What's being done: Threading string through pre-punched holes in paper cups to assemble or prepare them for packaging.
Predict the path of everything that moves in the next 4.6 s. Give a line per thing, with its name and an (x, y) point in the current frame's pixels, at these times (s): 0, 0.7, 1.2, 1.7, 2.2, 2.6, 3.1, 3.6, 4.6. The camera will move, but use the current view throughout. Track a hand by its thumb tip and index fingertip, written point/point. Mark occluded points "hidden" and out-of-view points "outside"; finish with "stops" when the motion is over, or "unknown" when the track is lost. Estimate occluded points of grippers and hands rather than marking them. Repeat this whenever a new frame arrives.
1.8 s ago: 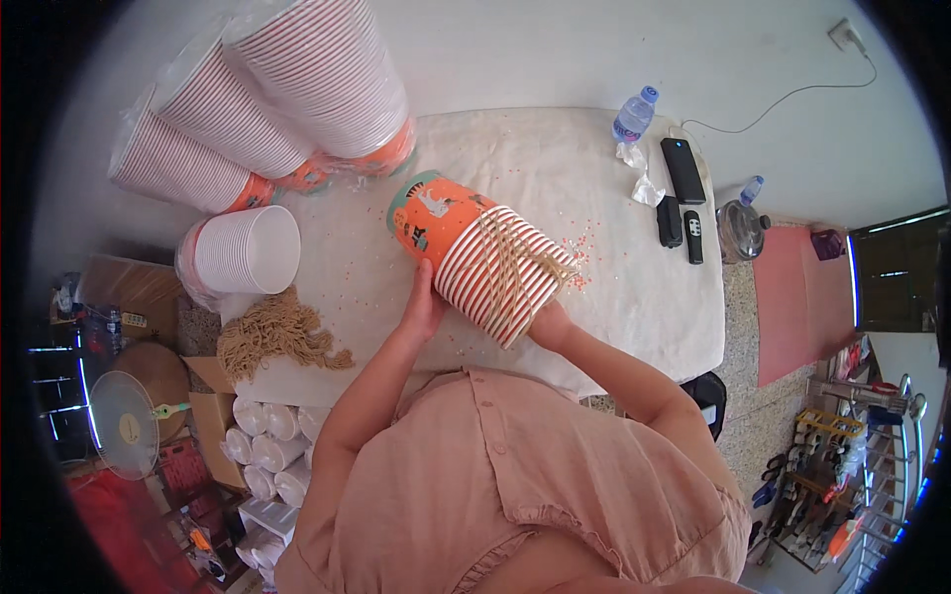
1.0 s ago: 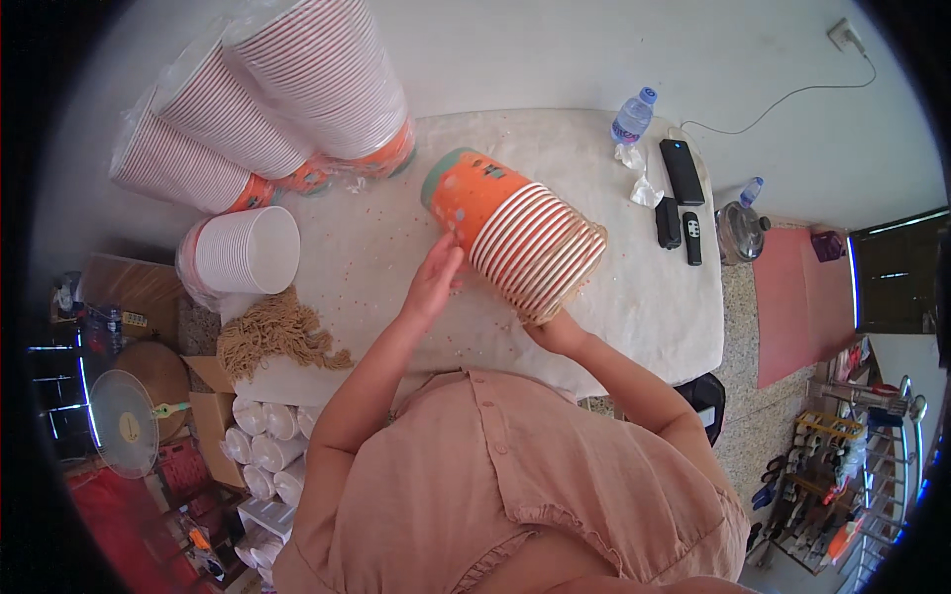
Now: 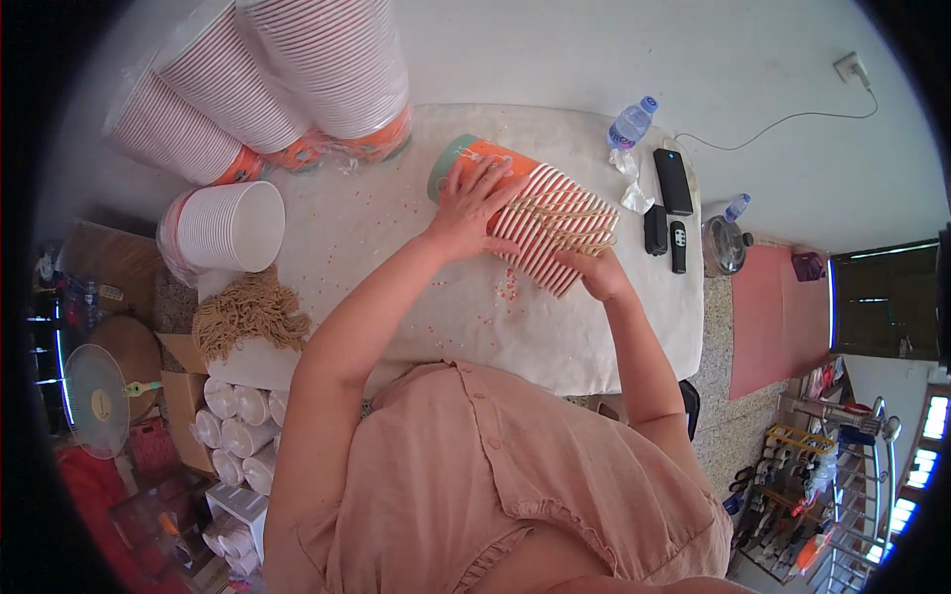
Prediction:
stack of orange paper cups with string handles: (523, 212) (493, 256) stops
left hand: (516, 252)/(524, 179) (504, 300)/(512, 209) (516, 292)/(526, 205) (521, 290)/(525, 206) (521, 290)/(523, 209) (512, 288)/(514, 207) (511, 277)/(510, 201) (513, 274)/(513, 207) (513, 278)/(502, 198)
right hand: (559, 255)/(556, 228) (556, 277)/(535, 243) (550, 280)/(543, 260) (549, 270)/(544, 256) (547, 271)/(542, 254) (547, 268)/(544, 252) (537, 307)/(538, 271) (524, 303)/(525, 261) (522, 302)/(519, 267)

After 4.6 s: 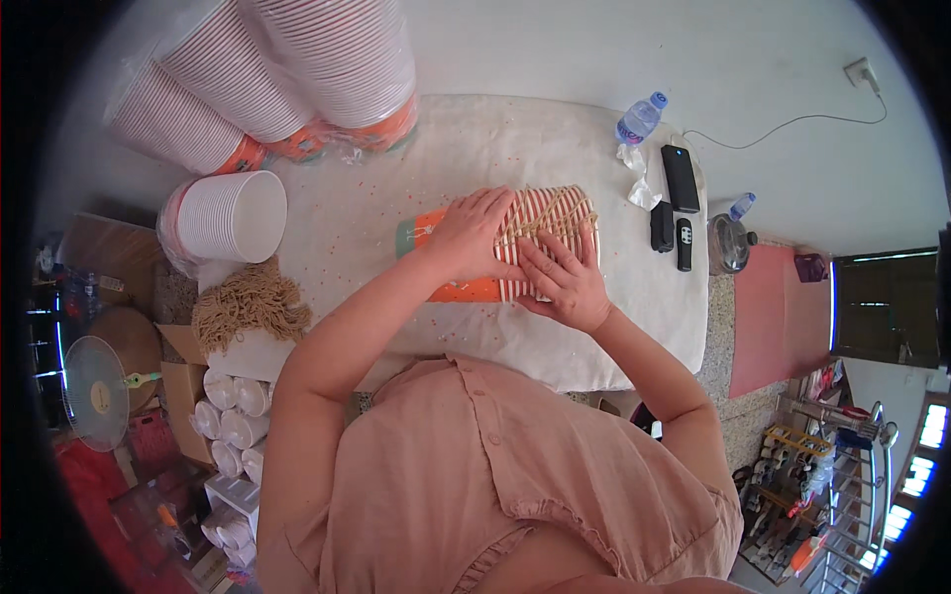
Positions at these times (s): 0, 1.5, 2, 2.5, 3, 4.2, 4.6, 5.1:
left hand: (518, 273)/(509, 191) (513, 264)/(506, 185) (517, 278)/(507, 195) (515, 286)/(510, 204) (514, 277)/(509, 209) (506, 288)/(491, 207) (513, 283)/(488, 206) (517, 277)/(506, 234)
right hand: (527, 297)/(526, 261) (560, 269)/(569, 247) (548, 269)/(554, 256) (549, 283)/(555, 268) (549, 292)/(554, 275) (550, 289)/(561, 266) (559, 268)/(564, 257) (538, 260)/(545, 260)

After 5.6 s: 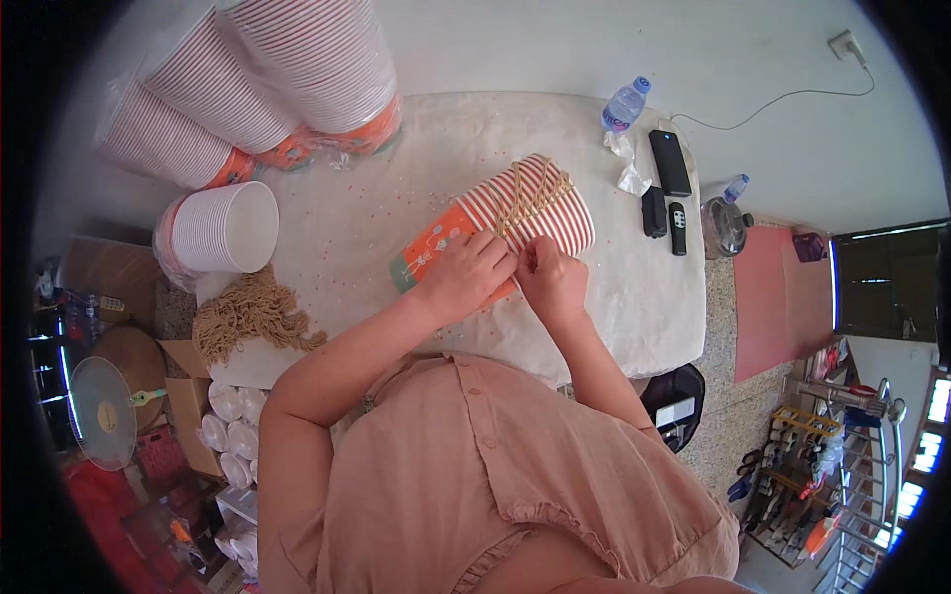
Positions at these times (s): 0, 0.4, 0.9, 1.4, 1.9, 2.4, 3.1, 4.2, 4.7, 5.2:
stack of orange paper cups with string handles: (496, 232) (494, 231) (496, 231) (501, 229) (499, 230) (499, 228) (490, 232) (492, 241) (493, 194) (618, 152)
left hand: (503, 278)/(501, 269) (499, 275)/(498, 263) (504, 268)/(505, 260) (507, 252)/(504, 249) (501, 241)/(500, 238) (492, 261)/(458, 191) unknown
right hand: (526, 252)/(536, 255) (522, 255)/(532, 256) (524, 254)/(533, 251) (518, 255)/(531, 244) (514, 245)/(532, 241) (530, 250)/(535, 245) (571, 184)/(554, 190) (553, 237)/(546, 227) (554, 251)/(551, 226) (544, 231)/(544, 220)

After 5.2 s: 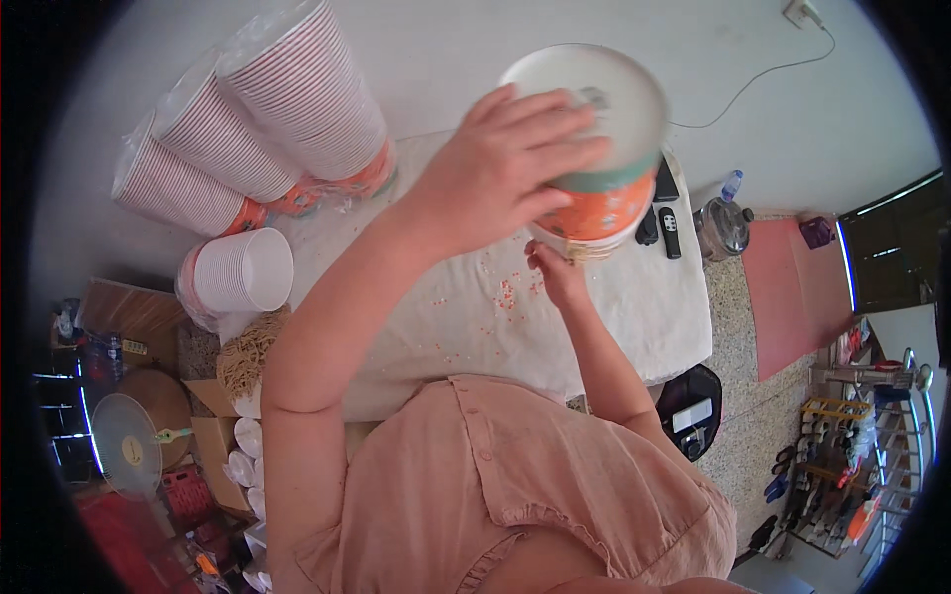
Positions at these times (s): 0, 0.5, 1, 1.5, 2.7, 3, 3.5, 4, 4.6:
stack of orange paper cups with string handles: (588, 166) (529, 169) (517, 165) (518, 165) (512, 165) stops
left hand: (555, 194)/(598, 144) (512, 187)/(541, 158) (496, 175)/(519, 155) (501, 172)/(523, 151) (409, 321)/(408, 295) (401, 353)/(395, 327) unknown
right hand: (534, 251)/(534, 241) (492, 234)/(486, 231) (478, 273)/(469, 273) (541, 146)/(540, 125) (571, 152)/(585, 117) (572, 198)/(587, 171) (565, 198)/(581, 170) (481, 137)/(490, 106) (484, 137)/(492, 112)

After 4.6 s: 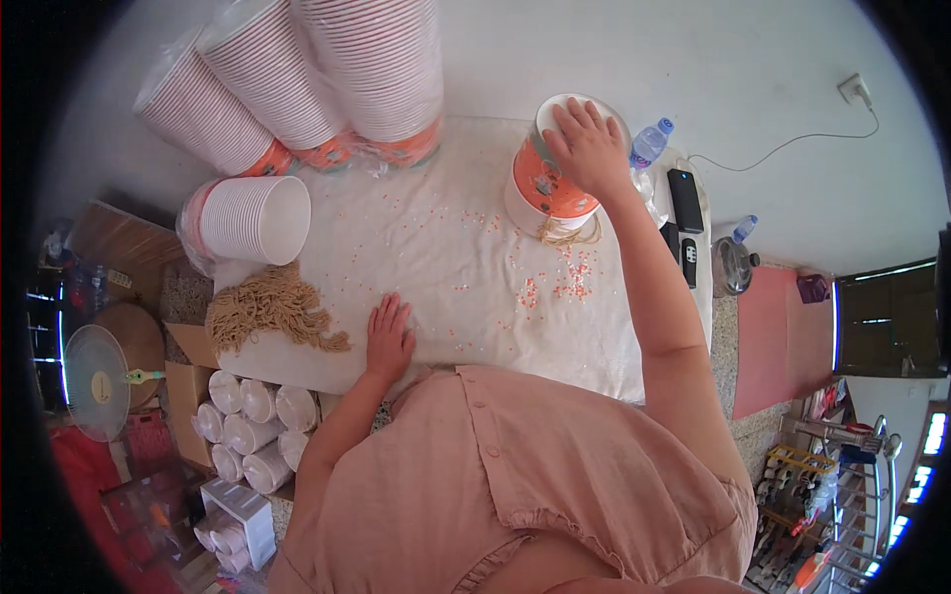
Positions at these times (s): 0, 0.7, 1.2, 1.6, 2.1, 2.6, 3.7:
single orange paper cup with white interior: (282, 220) (282, 220) (282, 220) (283, 220) (290, 234) (379, 243) (454, 292)
left hand: (409, 333)/(407, 305) (279, 275)/(275, 275) (269, 240)/(258, 239) (270, 239)/(257, 235) (275, 255)/(267, 251) (331, 274)/(318, 257) (412, 315)/(400, 286)
right hand: (549, 134)/(560, 111) (525, 313)/(515, 298) (510, 351)/(498, 332) (509, 351)/(497, 332) (509, 349)/(497, 331) (505, 342)/(495, 313) (500, 279)/(495, 254)

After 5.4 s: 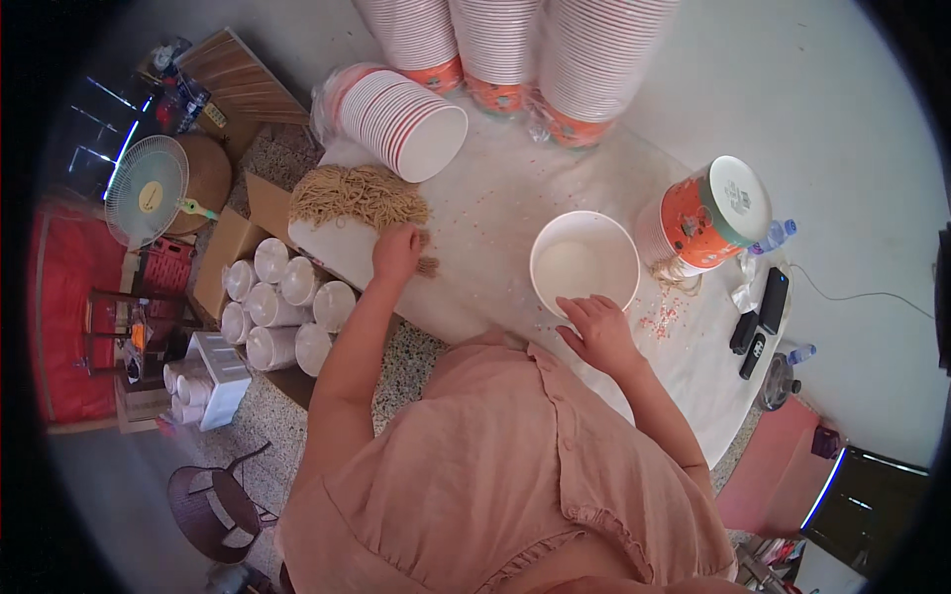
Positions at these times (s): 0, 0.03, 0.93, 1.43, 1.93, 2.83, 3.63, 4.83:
single orange paper cup with white interior: (584, 266) (584, 266) (584, 264) (595, 247) (594, 240) (570, 269) (613, 231) (613, 231)
single piece of tan string: hidden hidden (416, 231) (480, 257) (486, 257) (477, 257) (491, 255) (497, 273)
left hand: (418, 240)/(417, 239) (415, 237)/(415, 236) (446, 240)/(444, 237) (560, 318)/(561, 316) (557, 265)/(557, 264) (564, 250)/(563, 235) (545, 249)/(550, 256) (571, 275)/(570, 276)
right hand: (560, 332)/(562, 302) (561, 331)/(562, 302) (565, 324)/(565, 303) (573, 300)/(578, 292) (589, 271)/(589, 255) (597, 271)/(592, 267) (580, 272)/(584, 254) (584, 282)/(583, 270)

